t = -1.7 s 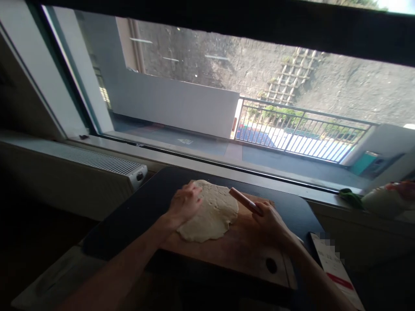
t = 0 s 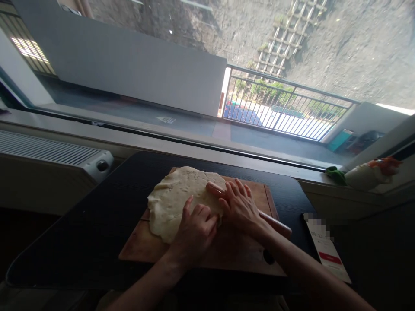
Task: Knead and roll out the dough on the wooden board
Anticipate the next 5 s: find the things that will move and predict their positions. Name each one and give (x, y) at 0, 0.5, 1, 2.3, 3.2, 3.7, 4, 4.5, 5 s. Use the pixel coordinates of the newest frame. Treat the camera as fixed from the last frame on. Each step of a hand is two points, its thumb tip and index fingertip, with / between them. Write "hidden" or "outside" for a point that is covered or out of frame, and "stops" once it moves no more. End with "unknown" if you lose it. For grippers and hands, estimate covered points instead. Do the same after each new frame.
wooden rolling pin: (248, 208) (249, 199) (248, 201) (239, 197) (239, 192) (239, 196) (239, 193) (236, 200) (236, 197)
left hand: (216, 223)/(220, 219) (217, 224)/(220, 220) (216, 224)/(219, 224) (205, 232)/(210, 230) (206, 234)/(209, 232) (206, 233)/(210, 232) (206, 234)/(210, 230) (207, 234)/(209, 233) (206, 234)/(209, 234)
right hand: (226, 188)/(229, 178) (228, 189)/(233, 178) (228, 191)/(232, 182) (211, 178)/(211, 171) (203, 173)/(207, 165) (202, 176)/(206, 168) (201, 175)/(206, 168) (197, 181)/(201, 172) (196, 180)/(201, 170)

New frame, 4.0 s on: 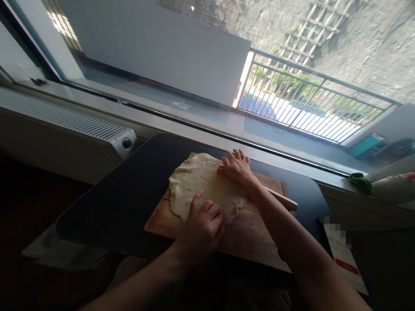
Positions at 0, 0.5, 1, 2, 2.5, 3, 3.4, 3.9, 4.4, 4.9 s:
flattened sheet of dough: (206, 185) (201, 185) (203, 185) (203, 186) (207, 186) (209, 186) (211, 184) (215, 186) (214, 183) (216, 188)
wooden rolling pin: (257, 187) (254, 194) (255, 191) (255, 190) (265, 202) (267, 199) (275, 199) (279, 203) stops
left hand: (224, 222)/(228, 220) (225, 222)/(227, 222) (225, 222)/(226, 223) (224, 222)/(226, 223) (224, 222)/(228, 221) (229, 220)/(232, 220) (243, 214)/(238, 209) (239, 209)/(243, 204) (238, 206)/(239, 200) (248, 210)/(241, 213)
right hand: (221, 164)/(225, 157) (217, 169)/(220, 161) (217, 168)/(220, 159) (221, 168)/(226, 158) (248, 205)/(243, 186) (249, 202)/(249, 185) (265, 197)/(262, 193) (271, 199)/(268, 195) stops

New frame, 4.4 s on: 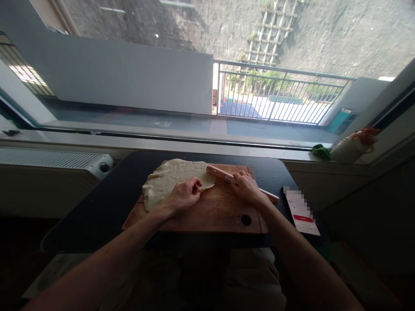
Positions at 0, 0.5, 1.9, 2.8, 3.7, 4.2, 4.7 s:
wooden rolling pin: (242, 184) (242, 184) (244, 208) (244, 185) (220, 158) (200, 160) (205, 160)
left hand: (200, 193)/(202, 189) (209, 194)/(206, 199) (196, 205)/(201, 203) (195, 206)/(198, 208) (199, 207)/(204, 196) (196, 207)/(200, 203) (194, 207)/(197, 207)
right hand: (232, 181)/(231, 179) (231, 182)/(233, 180) (227, 204)/(218, 194) (215, 188)/(206, 186) (207, 151)/(211, 147) (187, 157)/(195, 164) (193, 159)/(199, 167)

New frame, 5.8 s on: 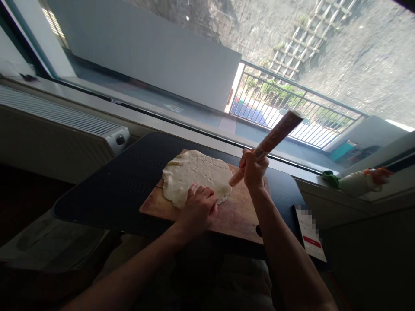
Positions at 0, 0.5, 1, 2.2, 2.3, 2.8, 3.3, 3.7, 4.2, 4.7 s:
wooden rolling pin: (260, 155) (257, 159) (255, 167) (243, 168) (247, 168) (245, 169) (249, 169) (233, 170) (225, 172) (225, 173)
left hand: (215, 204)/(219, 204) (215, 204)/(219, 204) (209, 207)/(216, 206) (208, 207)/(211, 210) (208, 206)/(212, 210) (203, 207)/(206, 210) (198, 208)/(202, 211) (197, 209)/(201, 210) (193, 209)/(195, 212) (185, 211)/(190, 212)
right hand: (242, 152)/(245, 160) (244, 154)/(247, 161) (237, 166)/(243, 174) (224, 171)/(230, 179) (225, 170)/(231, 179) (219, 174)/(225, 181) (221, 175)/(227, 182) (213, 175)/(220, 182) (204, 178)/(212, 184) (200, 183)/(210, 188)

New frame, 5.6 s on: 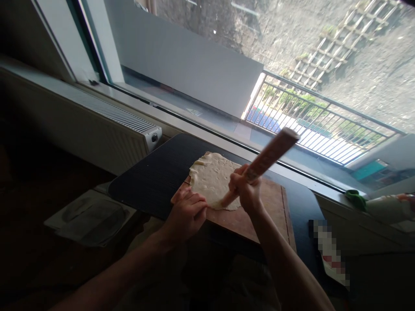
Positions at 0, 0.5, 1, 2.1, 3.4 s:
flattened sheet of dough: (216, 180) (220, 178) (219, 177) (218, 186) (225, 181)
wooden rolling pin: (254, 170) (272, 195) (270, 212) (269, 194) (264, 202)
left hand: (205, 209)/(210, 212) (228, 200)/(232, 201) (228, 200)/(232, 200) (233, 163)/(230, 160) (219, 202)/(223, 200)
right hand: (234, 174)/(241, 180) (263, 195)/(263, 193) (246, 187)/(249, 178) (255, 168)/(260, 163) (255, 201)/(254, 198)

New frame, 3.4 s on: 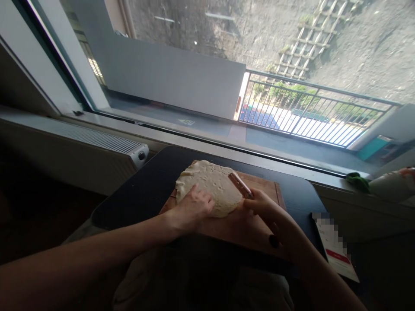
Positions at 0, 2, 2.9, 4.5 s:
flattened sheet of dough: (211, 187) (213, 207) (214, 204) hidden
wooden rolling pin: (255, 203) (278, 209) (264, 204) (260, 209)
left hand: (206, 210)/(210, 207) (230, 180)/(229, 174) (207, 188)/(209, 185) unknown
right hand: (245, 203)/(244, 200) (256, 195)/(260, 198) (230, 182)/(236, 175) (225, 191)/(230, 181)

